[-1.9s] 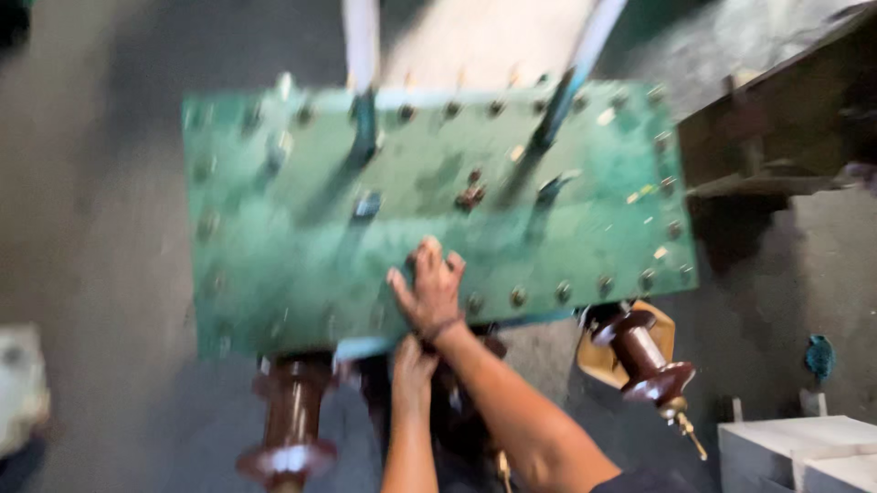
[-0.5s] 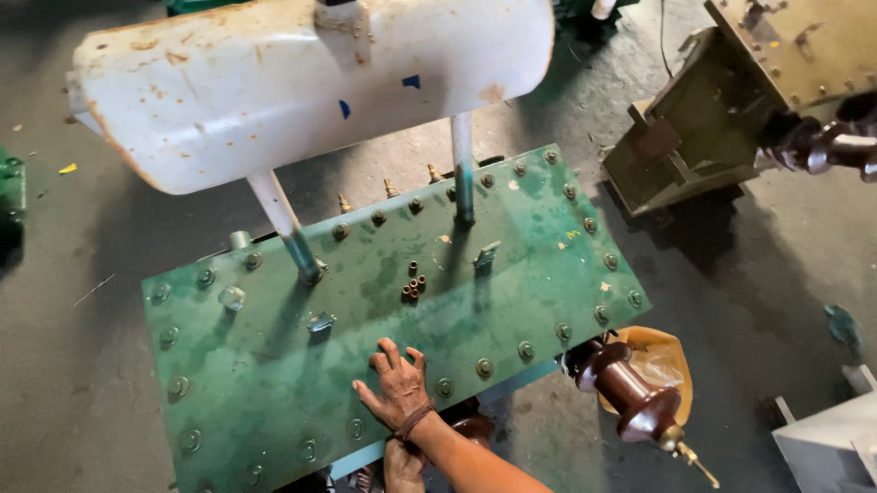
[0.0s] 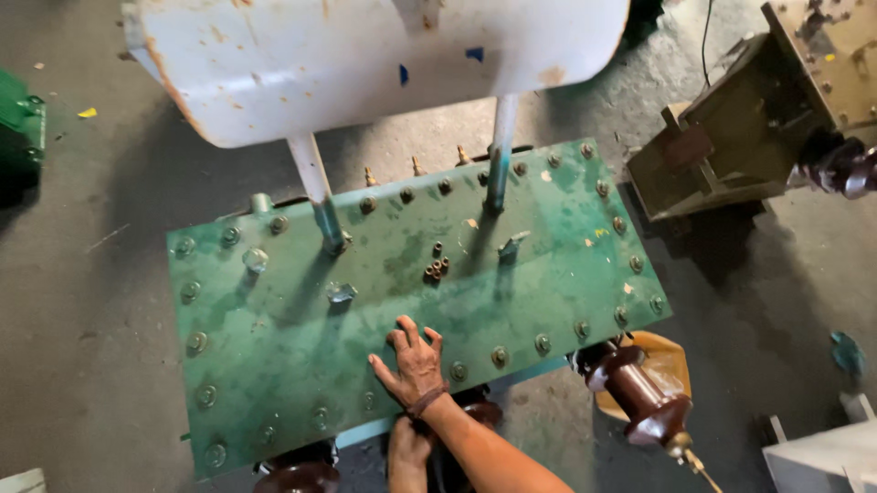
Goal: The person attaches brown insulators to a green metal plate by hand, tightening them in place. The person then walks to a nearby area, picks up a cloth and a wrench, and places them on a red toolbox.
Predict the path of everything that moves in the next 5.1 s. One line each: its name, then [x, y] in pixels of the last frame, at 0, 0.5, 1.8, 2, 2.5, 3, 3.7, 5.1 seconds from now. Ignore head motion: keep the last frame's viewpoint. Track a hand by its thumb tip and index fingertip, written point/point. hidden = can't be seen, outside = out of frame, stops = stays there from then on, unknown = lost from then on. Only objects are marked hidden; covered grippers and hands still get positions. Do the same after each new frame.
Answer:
left hand: [417, 398]/[431, 385] [419, 400]/[433, 389] [471, 399]/[461, 382] [476, 387]/[467, 376] [450, 397]/[444, 378] [440, 395]/[447, 390] [446, 390]/[456, 383] [452, 390]/[452, 375]
right hand: [373, 359]/[389, 338] [366, 363]/[382, 341] [435, 326]/[446, 308] [447, 292]/[443, 273] [438, 292]/[442, 276] [496, 393]/[500, 389] [470, 376]/[468, 366] [470, 399]/[475, 382]

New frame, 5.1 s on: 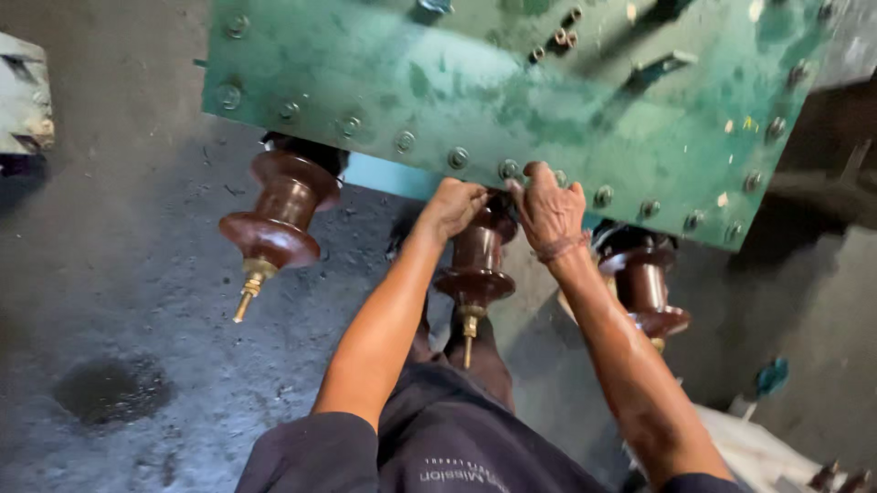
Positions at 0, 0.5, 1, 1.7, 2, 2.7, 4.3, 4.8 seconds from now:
left hand: [488, 189]/[497, 176] [508, 175]/[509, 173] [505, 175]/[502, 175] [509, 166]/[504, 169] [506, 166]/[500, 174] [505, 173]/[503, 173] [516, 173]/[515, 164] [510, 159]/[516, 163]
right hand: [511, 201]/[526, 189] [514, 171]/[532, 171] [516, 176]/[529, 170] stops

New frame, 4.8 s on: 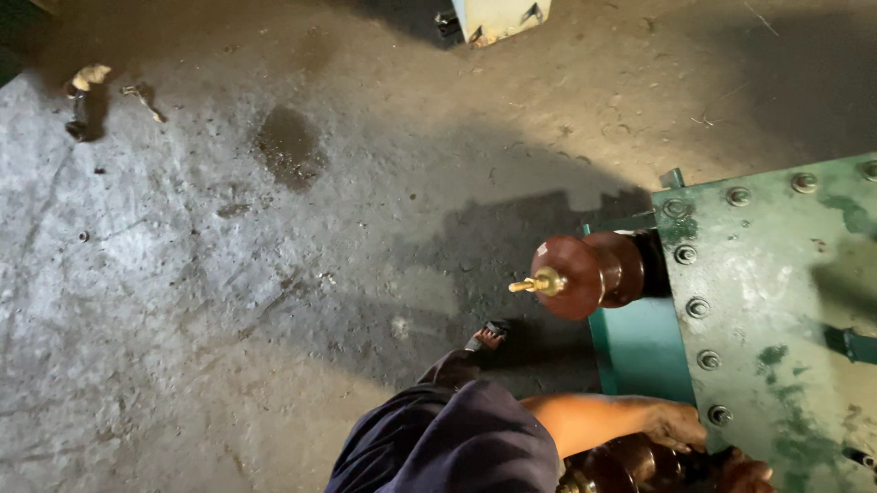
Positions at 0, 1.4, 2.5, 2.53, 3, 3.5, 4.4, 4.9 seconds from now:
left hand: [730, 452]/[724, 458] [717, 454]/[707, 451] [691, 458]/[693, 453] [683, 452]/[686, 450] [685, 441]/[702, 437] [642, 396]/[653, 397] [698, 464]/[701, 460] [687, 457]/[696, 452]
right hand: [719, 443]/[735, 458] [730, 485]/[737, 481] [716, 488]/[727, 475] [715, 481]/[721, 467] [717, 451]/[712, 452] [663, 418]/[666, 406] outside/[675, 492] outside/[677, 490]

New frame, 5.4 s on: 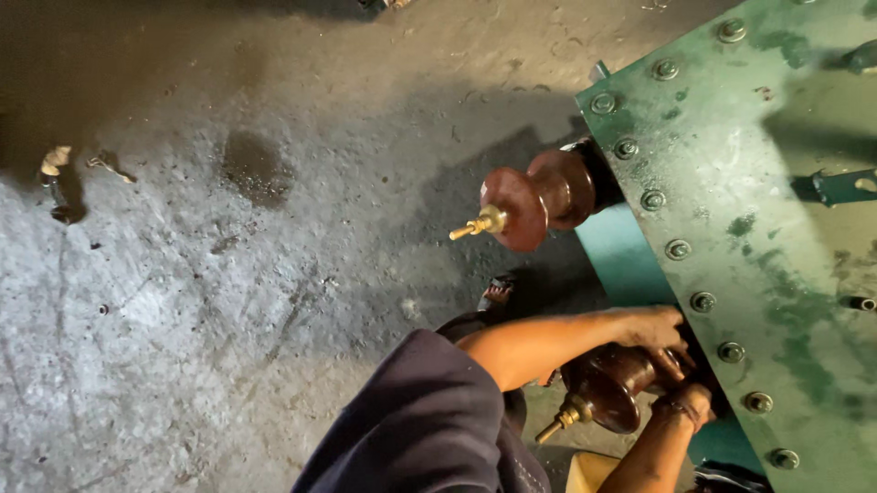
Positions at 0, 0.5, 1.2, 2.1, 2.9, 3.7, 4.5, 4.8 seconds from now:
left hand: [681, 371]/[690, 354] [687, 355]/[708, 341] [684, 351]/[701, 340] [685, 343]/[704, 339] [703, 351]/[724, 348] [693, 343]/[715, 339] [691, 342]/[711, 343] [688, 343]/[706, 343]
right hand: [651, 391]/[685, 380] [654, 387]/[683, 377] [662, 384]/[685, 375] [669, 357]/[691, 351] [669, 338]/[682, 341] [655, 344]/[674, 348] [670, 346]/[668, 345] [668, 349]/[672, 350]

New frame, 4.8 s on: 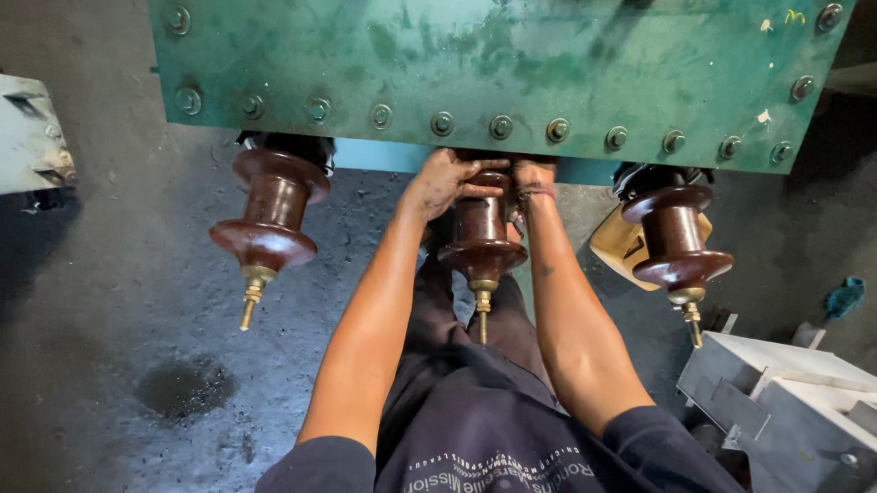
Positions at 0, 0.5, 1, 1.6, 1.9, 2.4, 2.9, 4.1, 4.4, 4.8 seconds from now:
left hand: [481, 165]/[493, 145] [478, 161]/[490, 140] [475, 159]/[486, 135] [479, 161]/[495, 142] [478, 159]/[492, 139] [472, 162]/[487, 142] [482, 214]/[490, 186] [490, 46]/[486, 36] outside [587, 162]/[593, 162]
right hand: [513, 153]/[518, 147] [518, 144]/[524, 142] [516, 145]/[523, 146] [520, 150]/[514, 156] [513, 163]/[519, 154] [506, 175]/[517, 151] [497, 168]/[509, 145] [550, 258]/[569, 263] [569, 281]/[592, 288] [646, 233]/[670, 236]

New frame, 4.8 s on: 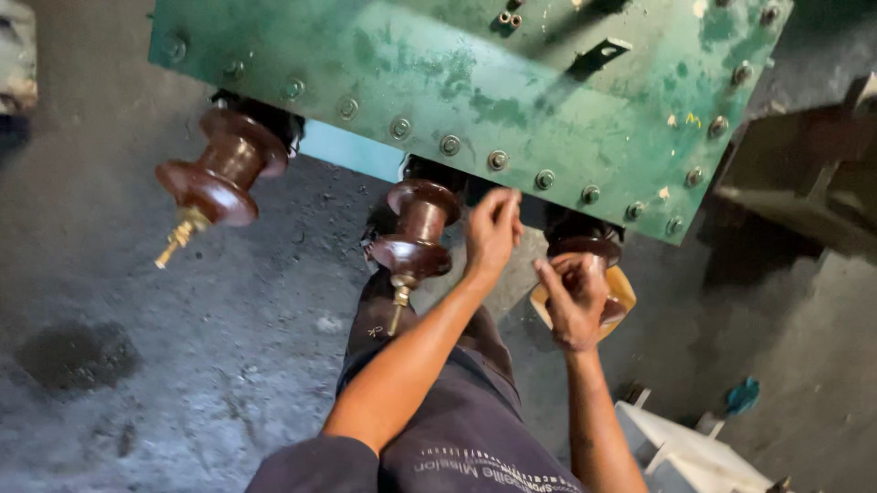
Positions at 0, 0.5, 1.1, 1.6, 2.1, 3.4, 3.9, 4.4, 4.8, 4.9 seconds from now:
left hand: [510, 198]/[516, 200] [494, 184]/[485, 169] [497, 162]/[500, 162] [497, 154]/[499, 157] [495, 156]/[497, 153] [497, 155]/[499, 154] [495, 158]/[501, 152] [492, 176]/[503, 173] [488, 169]/[495, 159] [490, 169]/[496, 161]
right hand: [541, 263]/[558, 268] [453, 124]/[479, 102] [453, 127]/[481, 114] [452, 127]/[479, 117] [451, 125]/[476, 111] [455, 126]/[481, 114] [454, 128]/[481, 111] [459, 121]/[484, 97] [462, 111]/[487, 95] [462, 113]/[486, 97]

